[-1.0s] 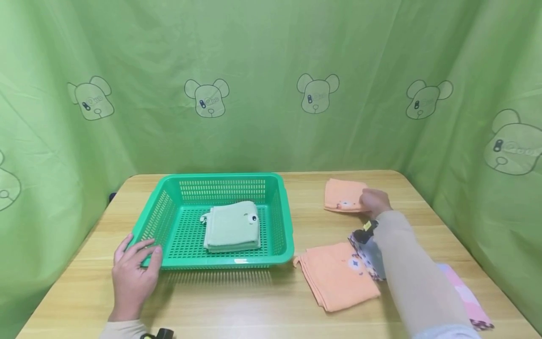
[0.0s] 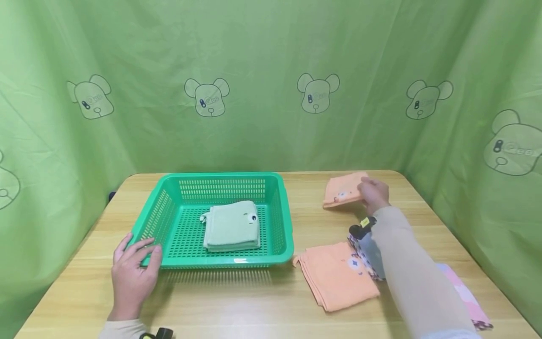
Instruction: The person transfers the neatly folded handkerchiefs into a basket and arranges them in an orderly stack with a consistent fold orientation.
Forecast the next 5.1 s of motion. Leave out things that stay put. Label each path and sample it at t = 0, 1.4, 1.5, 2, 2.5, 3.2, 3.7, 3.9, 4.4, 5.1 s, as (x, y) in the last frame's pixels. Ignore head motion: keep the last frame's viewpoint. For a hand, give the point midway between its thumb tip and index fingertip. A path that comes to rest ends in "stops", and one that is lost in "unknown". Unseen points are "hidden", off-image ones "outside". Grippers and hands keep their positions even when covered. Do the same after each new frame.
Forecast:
folded orange bear handkerchief: (346, 189) (348, 185) (348, 184) (345, 180) (340, 175) (333, 171) (328, 167) (326, 168) (321, 165) (316, 165)
right hand: (372, 183) (372, 174) (371, 174) (370, 170) (365, 165) (359, 160) (353, 157) (352, 157) (347, 155) (343, 153)

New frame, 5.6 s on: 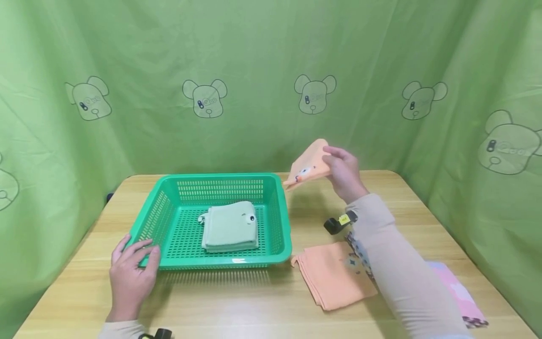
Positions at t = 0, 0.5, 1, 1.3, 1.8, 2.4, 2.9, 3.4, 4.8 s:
folded orange bear handkerchief: (309, 164) (304, 163) (298, 164) (294, 165) (288, 167) (278, 170) (272, 172) (267, 173) (254, 180)
right hand: (335, 153) (330, 152) (324, 151) (320, 152) (314, 154) (305, 156) (298, 159) (292, 159) (279, 166)

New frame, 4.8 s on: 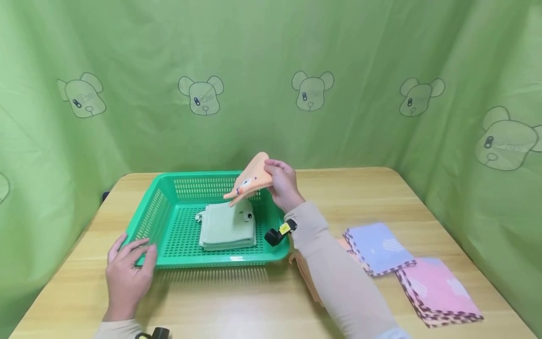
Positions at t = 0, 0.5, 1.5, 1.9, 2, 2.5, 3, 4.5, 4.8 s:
folded orange bear handkerchief: (252, 178) (249, 177) (243, 183) (237, 185) (235, 186) (221, 204) (228, 216) stops
right hand: (277, 163) (274, 163) (267, 169) (261, 172) (258, 174) (249, 192) (259, 210) (258, 207) (257, 203)

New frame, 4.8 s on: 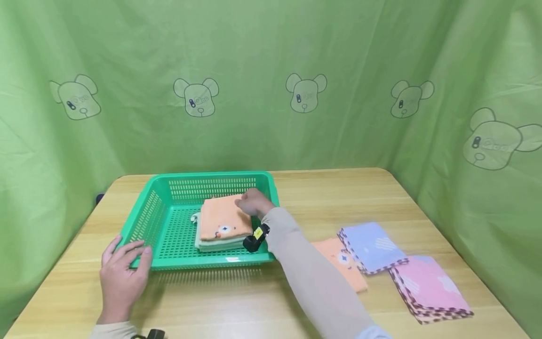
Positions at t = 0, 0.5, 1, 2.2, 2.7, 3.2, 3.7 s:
right hand: (252, 203) (250, 185) (272, 175) (368, 194) (386, 209) (389, 226) (388, 237)

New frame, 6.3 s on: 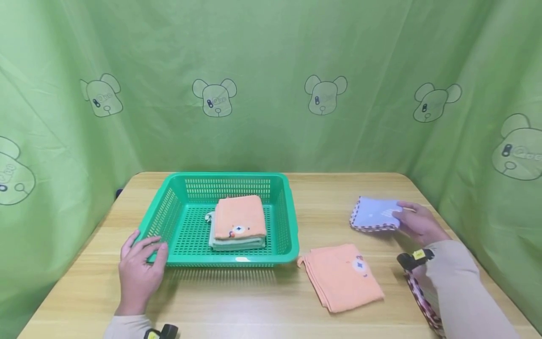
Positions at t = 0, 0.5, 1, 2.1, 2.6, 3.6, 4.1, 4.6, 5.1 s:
folded blue handkerchief with checkered trim: (377, 214) (378, 211) (378, 207) (371, 203) (364, 202) (356, 196) (351, 194) (345, 190) (340, 189)
right hand: (406, 207) (406, 202) (405, 197) (396, 190) (389, 190) (382, 184) (377, 181) (372, 178) (368, 177)

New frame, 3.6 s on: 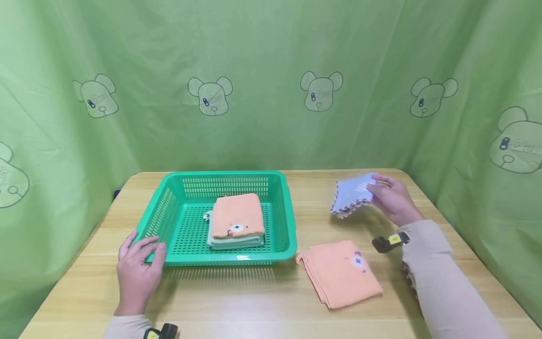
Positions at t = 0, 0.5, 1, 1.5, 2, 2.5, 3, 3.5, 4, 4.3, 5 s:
folded blue handkerchief with checkered trim: (354, 193) (349, 190) (343, 187) (338, 186) (333, 185) (328, 183) (325, 181) (323, 181) (321, 180) (319, 179) (315, 175)
right hand: (380, 181) (375, 177) (370, 175) (365, 173) (361, 171) (356, 169) (352, 167) (350, 166) (348, 166) (347, 164) (343, 160)

